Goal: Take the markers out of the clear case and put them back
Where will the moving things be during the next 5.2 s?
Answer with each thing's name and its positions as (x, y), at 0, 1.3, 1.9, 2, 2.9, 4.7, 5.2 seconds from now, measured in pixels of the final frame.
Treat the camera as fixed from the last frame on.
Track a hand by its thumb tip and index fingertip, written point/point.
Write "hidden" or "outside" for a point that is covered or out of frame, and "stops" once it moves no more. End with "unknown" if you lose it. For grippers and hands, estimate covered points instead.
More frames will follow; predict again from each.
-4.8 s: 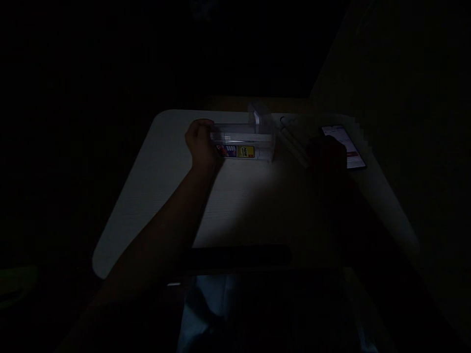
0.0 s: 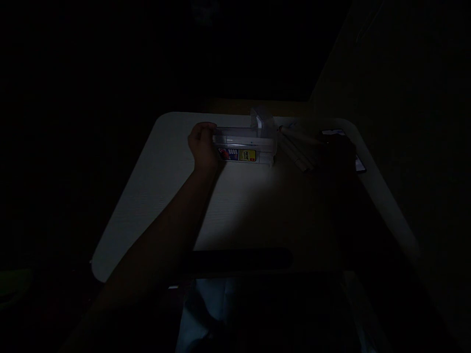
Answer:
white marker: (303, 137) (299, 147) hidden hidden hidden hidden hidden
right hand: (322, 145)/(315, 140) (300, 151)/(295, 143) (281, 156)/(278, 143) (277, 163)/(275, 143) (278, 155)/(268, 145) unknown

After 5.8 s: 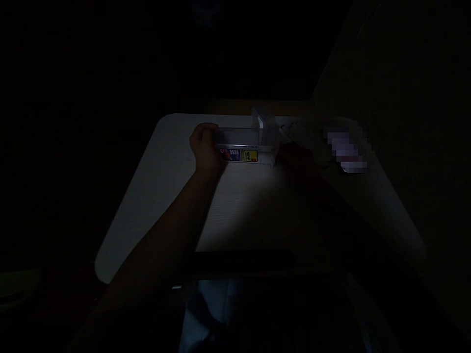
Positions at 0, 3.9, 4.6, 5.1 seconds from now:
white marker: hidden (258, 158) (292, 148) (302, 147)
right hand: (277, 157)/(269, 158) (282, 162)/(274, 155) (308, 153)/(295, 147) unknown

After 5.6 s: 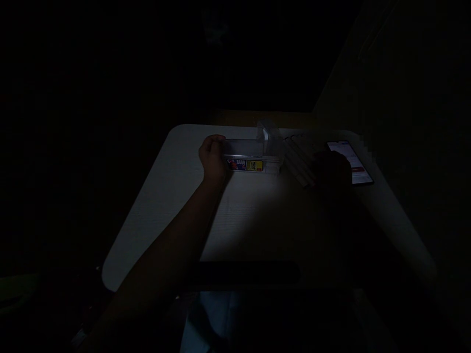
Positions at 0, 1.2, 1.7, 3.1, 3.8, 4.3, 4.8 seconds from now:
right hand: (315, 161)/(313, 158) (285, 172)/(278, 170) (281, 173)/(275, 166) (284, 168)/(277, 164) (286, 168)/(280, 166) (287, 171)/(277, 167) (291, 173)/(286, 168)

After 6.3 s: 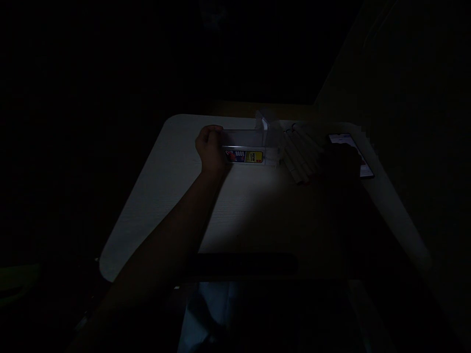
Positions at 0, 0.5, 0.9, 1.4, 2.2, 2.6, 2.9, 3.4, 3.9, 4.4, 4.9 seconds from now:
right hand: (323, 154)/(321, 152) (315, 158)/(307, 144) (310, 160)/(301, 147) (307, 162)/(297, 151) (300, 159)/(294, 148) (296, 160)/(291, 152) (292, 161)/(290, 149) (288, 165)/(285, 150) (287, 163)/(283, 149) (287, 160)/(282, 148) (283, 165)/(272, 159)

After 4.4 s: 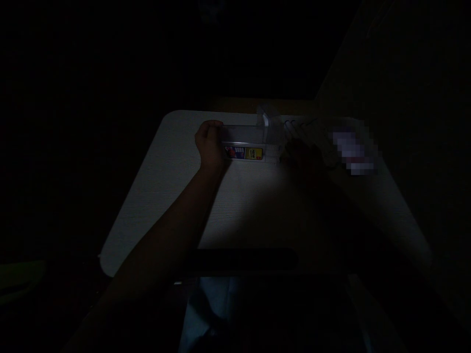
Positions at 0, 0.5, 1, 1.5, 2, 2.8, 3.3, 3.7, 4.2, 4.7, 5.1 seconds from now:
white marker: hidden hidden hidden hidden (260, 152) (290, 148) (325, 136) (316, 145) hidden hidden hidden
right hand: (286, 155)/(282, 144) (283, 161)/(271, 155) (282, 159)/(276, 156) (282, 162)/(273, 154) (281, 163)/(273, 154) (309, 153)/(303, 148) (332, 143)/(330, 142) (318, 150)/(317, 141) (320, 149)/(318, 147) (283, 159)/(275, 157) (282, 161)/(278, 161)

